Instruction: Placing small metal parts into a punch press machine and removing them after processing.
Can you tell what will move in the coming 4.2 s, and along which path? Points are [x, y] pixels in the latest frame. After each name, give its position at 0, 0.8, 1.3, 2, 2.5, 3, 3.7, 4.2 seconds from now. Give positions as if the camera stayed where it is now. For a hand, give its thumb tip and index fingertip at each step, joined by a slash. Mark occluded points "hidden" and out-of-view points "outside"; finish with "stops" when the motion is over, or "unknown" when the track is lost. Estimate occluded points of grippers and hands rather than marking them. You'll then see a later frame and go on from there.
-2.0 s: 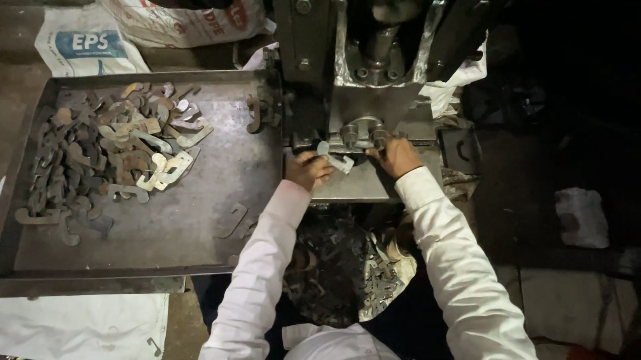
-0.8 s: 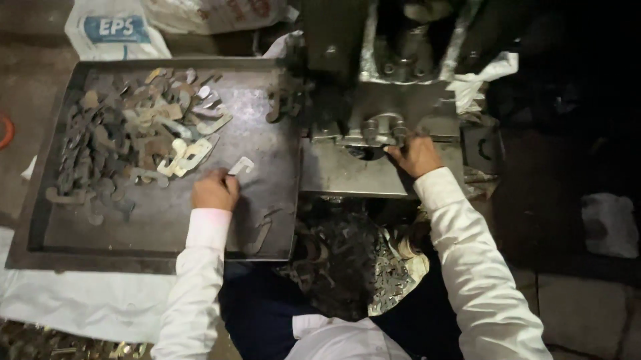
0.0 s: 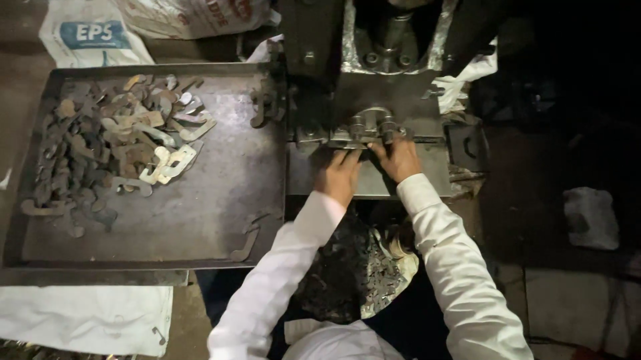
gray hook-shaped metal plate: [359, 146] [371, 142] [367, 197] hidden hidden hidden hidden hidden
dark hook-shaped metal plate: [257, 221] [249, 151] [356, 153] [373, 141] [387, 155] hidden hidden hidden
brownish hook-shaped metal plate: [246, 246] [246, 246] [246, 246] [240, 236] [259, 208] [378, 140] [384, 142] hidden
left hand: [354, 167]/[356, 153] [255, 160]/[249, 151] [342, 149]/[338, 145] [251, 233]/[242, 223] [263, 200]/[260, 186] [372, 157]/[376, 149] [321, 291]/[328, 279] [99, 211]/[77, 207]
right hand: [372, 147]/[387, 140] [369, 148]/[385, 135] [371, 175]/[377, 147] [373, 147]/[385, 138] [377, 169]/[383, 152] [381, 156]/[388, 143] [381, 149]/[390, 136] [388, 164]/[395, 147]

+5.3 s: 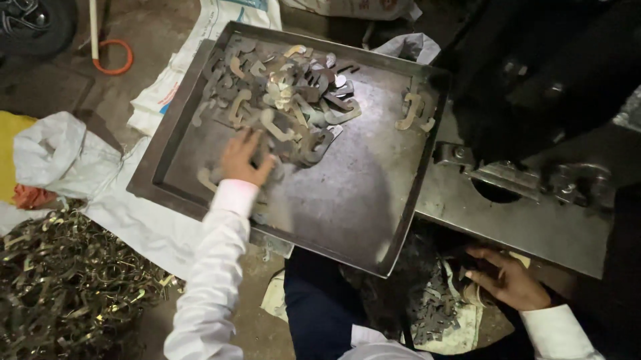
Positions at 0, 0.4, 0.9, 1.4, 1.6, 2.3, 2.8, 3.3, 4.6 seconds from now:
handful of metal plates: [262, 155] [336, 175] [321, 192] [367, 201] [367, 201] [367, 201] hidden hidden hidden
gray hook-shaped metal plate: hidden hidden hidden hidden [346, 160] [453, 202] [516, 182] [525, 178] hidden
gray hook-shaped metal plate: hidden hidden hidden hidden hidden hidden hidden [386, 148] [518, 182]
left hand: [272, 158]/[259, 132] [345, 190]/[330, 157] [335, 210]/[290, 180] [335, 155]/[335, 143] [355, 166]/[351, 151] [434, 187]/[435, 185] [377, 152]/[377, 137] [382, 131]/[382, 127] [374, 141]/[374, 135]
right hand: [470, 276]/[470, 252] [461, 275]/[463, 251] [465, 279]/[467, 253] [472, 275]/[471, 250] [479, 273]/[479, 248] [470, 224]/[485, 198] [516, 187]/[530, 185] [520, 183]/[542, 171] [514, 189]/[532, 176]

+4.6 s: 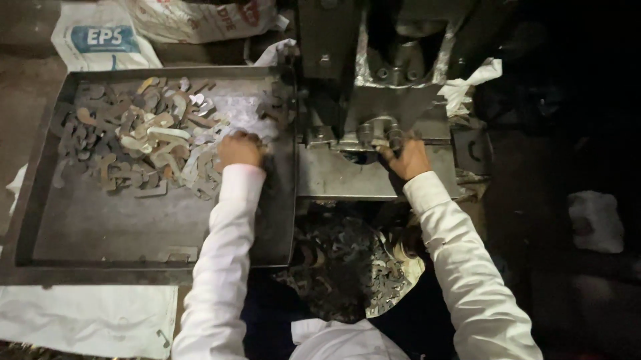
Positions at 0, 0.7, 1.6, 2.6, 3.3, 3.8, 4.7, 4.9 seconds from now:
gray hook-shaped metal plate: [262, 146] [371, 149] [379, 144] hidden hidden hidden hidden hidden
dark hook-shaped metal plate: hidden hidden [222, 156] [374, 142] [382, 144] hidden hidden hidden
tan hook-shaped metal plate: hidden hidden hidden hidden [223, 163] [376, 145] [377, 147] [368, 186]
silver hook-shaped metal plate: hidden hidden hidden hidden hidden hidden [275, 155] [358, 160]
left hand: [258, 146]/[256, 141] [360, 146]/[359, 145] [213, 160]/[210, 163] [361, 161]/[370, 151] [241, 166]/[237, 165] [366, 155]/[375, 146] [263, 144]/[262, 139] [338, 149]/[334, 149]
right hand: [379, 150]/[390, 135] [379, 163]/[387, 147] [378, 152]/[396, 144] [381, 149]/[394, 137] [380, 151]/[401, 147] [381, 153]/[389, 141] [381, 156]/[395, 149] [379, 173]/[384, 148]

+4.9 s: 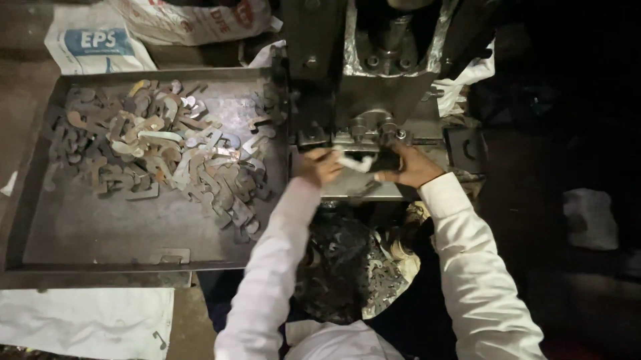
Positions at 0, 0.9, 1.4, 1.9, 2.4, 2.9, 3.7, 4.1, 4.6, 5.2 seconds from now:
silver hook-shaped metal plate: [355, 163] [356, 183] [260, 128] hidden hidden hidden hidden hidden hidden hidden
pale hook-shaped metal plate: hidden hidden hidden [263, 128] [306, 171] [387, 158] [385, 161] [380, 151] [378, 143] [377, 141]
shiny hook-shaped metal plate: hidden hidden hidden [275, 93] [275, 93] [275, 93] [265, 84] [249, 159] [345, 231] [336, 214]
left hand: [334, 152]/[330, 153] [239, 202]/[237, 193] [215, 227]/[214, 217] [219, 230]/[218, 220] [232, 153]/[235, 142] [214, 161]/[209, 153] [243, 83]/[240, 82] [249, 151]/[253, 145] [330, 248]/[338, 226] [333, 224]/[334, 212]
right hand: [375, 176]/[379, 151] [369, 192]/[375, 183] [267, 129]/[280, 118] [262, 157]/[252, 150] [314, 186]/[307, 160] [397, 163]/[399, 147] [392, 167]/[394, 151] [385, 158]/[389, 141] [379, 145]/[389, 137] [376, 145]/[392, 134]

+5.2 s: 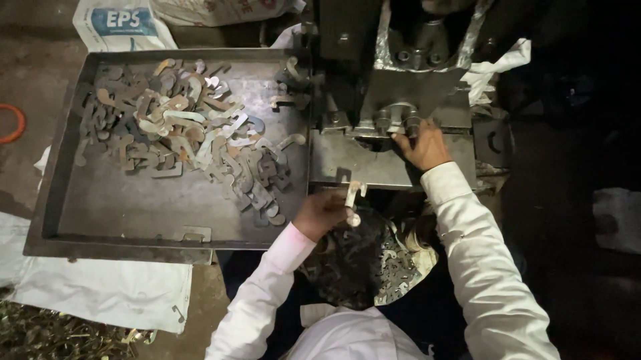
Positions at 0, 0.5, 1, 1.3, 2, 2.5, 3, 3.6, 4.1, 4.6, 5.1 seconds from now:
pale hook-shaped metal plate: [398, 130] [382, 195] hidden hidden hidden hidden hidden hidden hidden hidden hidden
shiny hook-shaped metal plate: [353, 202] [395, 138] [403, 128] [397, 132] [392, 180] [392, 180] [392, 180] hidden hidden hidden hidden
gray hook-shaped metal plate: hidden hidden hidden [247, 170] [396, 137] [407, 132] [404, 132] [389, 178] hidden hidden hidden
pale hook-shaped metal plate: hidden hidden hidden hidden hidden hidden [241, 147] [297, 134] [396, 137] [355, 156] [296, 127]
left hand: [349, 212]/[351, 200] [379, 144]/[384, 140] [299, 161]/[291, 158] [256, 174]/[244, 169] [387, 146]/[391, 137] [329, 150]/[317, 138] [248, 149]/[233, 147] [295, 144]/[295, 140] [384, 136]/[382, 132] [359, 180]/[355, 158] [304, 142]/[302, 138]
right hand: [397, 134]/[413, 123] [396, 162]/[405, 137] [401, 134]/[411, 127] [400, 135]/[419, 125] [399, 146]/[406, 138] [401, 138]/[414, 138] [402, 135]/[418, 121] [400, 167]/[402, 137] [399, 144]/[408, 133] [373, 166]/[372, 160] [349, 187]/[347, 169]

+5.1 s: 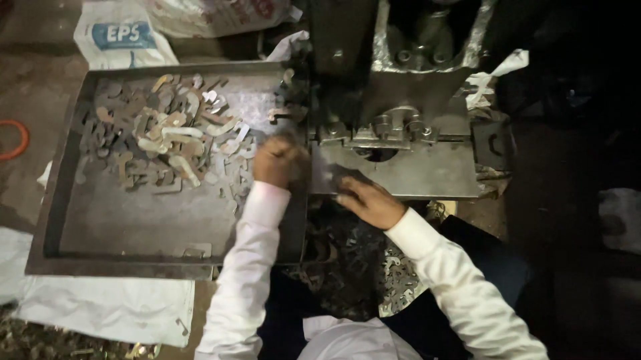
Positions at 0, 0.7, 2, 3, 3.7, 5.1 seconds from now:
pale hook-shaped metal plate: [287, 138] [284, 81] stops
silver hook-shaped metal plate: hidden [228, 135] [357, 188] [389, 135] [379, 191] hidden
gray hook-shaped metal plate: hidden hidden hidden [264, 138] [380, 143] [378, 210]
left hand: [296, 151]/[294, 148] [233, 141]/[231, 130] [347, 189]/[351, 183] [258, 153]/[256, 142] [374, 150]/[379, 145] [368, 140]/[365, 138]
right hand: [342, 195]/[339, 178] [369, 206]/[368, 191] [360, 197]/[358, 170] [394, 140]/[404, 127] [388, 163]/[400, 141] [385, 163]/[391, 140]

